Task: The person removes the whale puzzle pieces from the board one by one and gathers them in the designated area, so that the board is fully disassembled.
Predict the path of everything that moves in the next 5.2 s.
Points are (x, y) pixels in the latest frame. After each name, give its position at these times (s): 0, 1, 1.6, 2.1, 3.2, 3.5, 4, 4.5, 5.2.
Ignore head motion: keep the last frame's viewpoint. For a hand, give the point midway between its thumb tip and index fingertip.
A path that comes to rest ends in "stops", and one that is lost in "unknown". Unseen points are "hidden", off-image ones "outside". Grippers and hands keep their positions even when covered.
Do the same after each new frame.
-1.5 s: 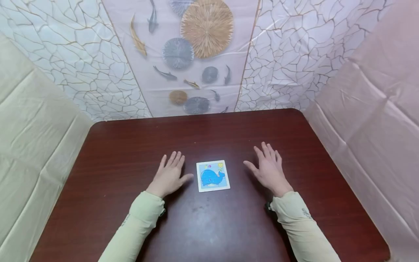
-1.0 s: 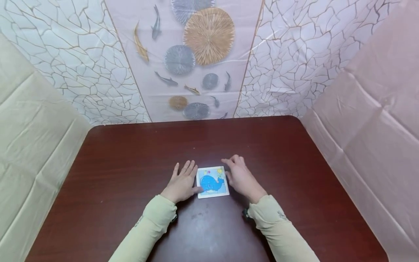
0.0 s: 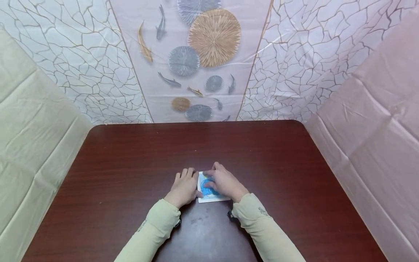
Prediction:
pale blue corner puzzle piece: (203, 178) (203, 178) (203, 178) (203, 178) (203, 177) (203, 176) (206, 175) (229, 168) (241, 170)
right hand: (208, 179) (206, 179) (207, 179) (208, 179) (208, 177) (207, 177) (211, 173) (234, 166) (246, 168)

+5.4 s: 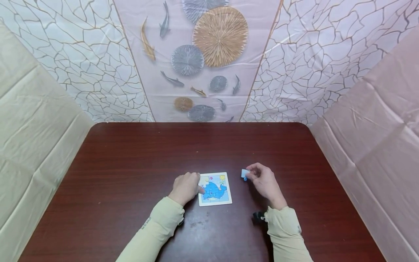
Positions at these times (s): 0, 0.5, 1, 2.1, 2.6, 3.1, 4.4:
right hand: (250, 171) (252, 172) (253, 172) (252, 172) (251, 171) (247, 169) (214, 178)

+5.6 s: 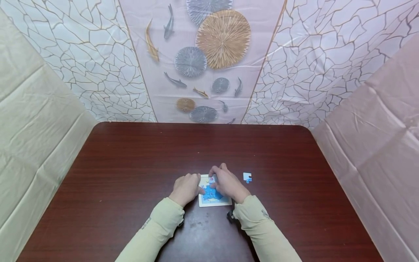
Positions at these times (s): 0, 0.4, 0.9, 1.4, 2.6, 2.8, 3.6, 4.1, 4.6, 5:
puzzle piece with pink spot: (213, 180) (213, 180) (214, 180) (215, 181) (246, 172) (256, 169) (264, 175) stops
right hand: (215, 180) (215, 180) (216, 181) (216, 181) (248, 170) (259, 167) (268, 171) stops

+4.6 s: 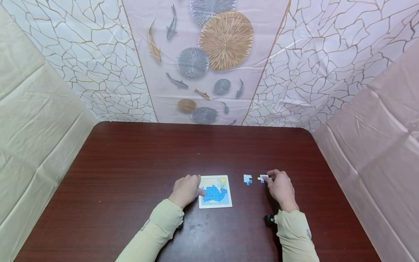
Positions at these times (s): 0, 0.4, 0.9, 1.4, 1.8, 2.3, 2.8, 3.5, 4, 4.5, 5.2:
right hand: (269, 175) (269, 174) (268, 175) (268, 174) (253, 173) (228, 177) (223, 180) stops

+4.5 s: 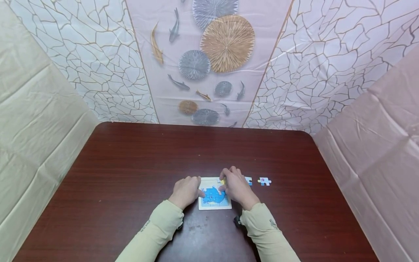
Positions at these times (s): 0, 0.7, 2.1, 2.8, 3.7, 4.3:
puzzle piece with yellow sun: (222, 182) (221, 182) (236, 177) (275, 175) (281, 180) (281, 180)
right hand: (224, 183) (224, 183) (237, 178) (277, 172) (286, 177) (286, 178)

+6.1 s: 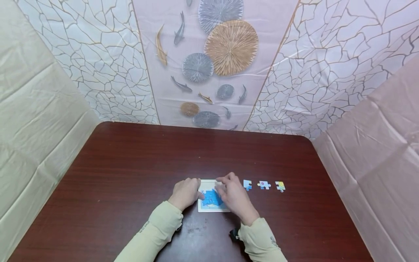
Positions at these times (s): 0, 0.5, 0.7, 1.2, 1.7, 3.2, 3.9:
right hand: (220, 182) (209, 191) stops

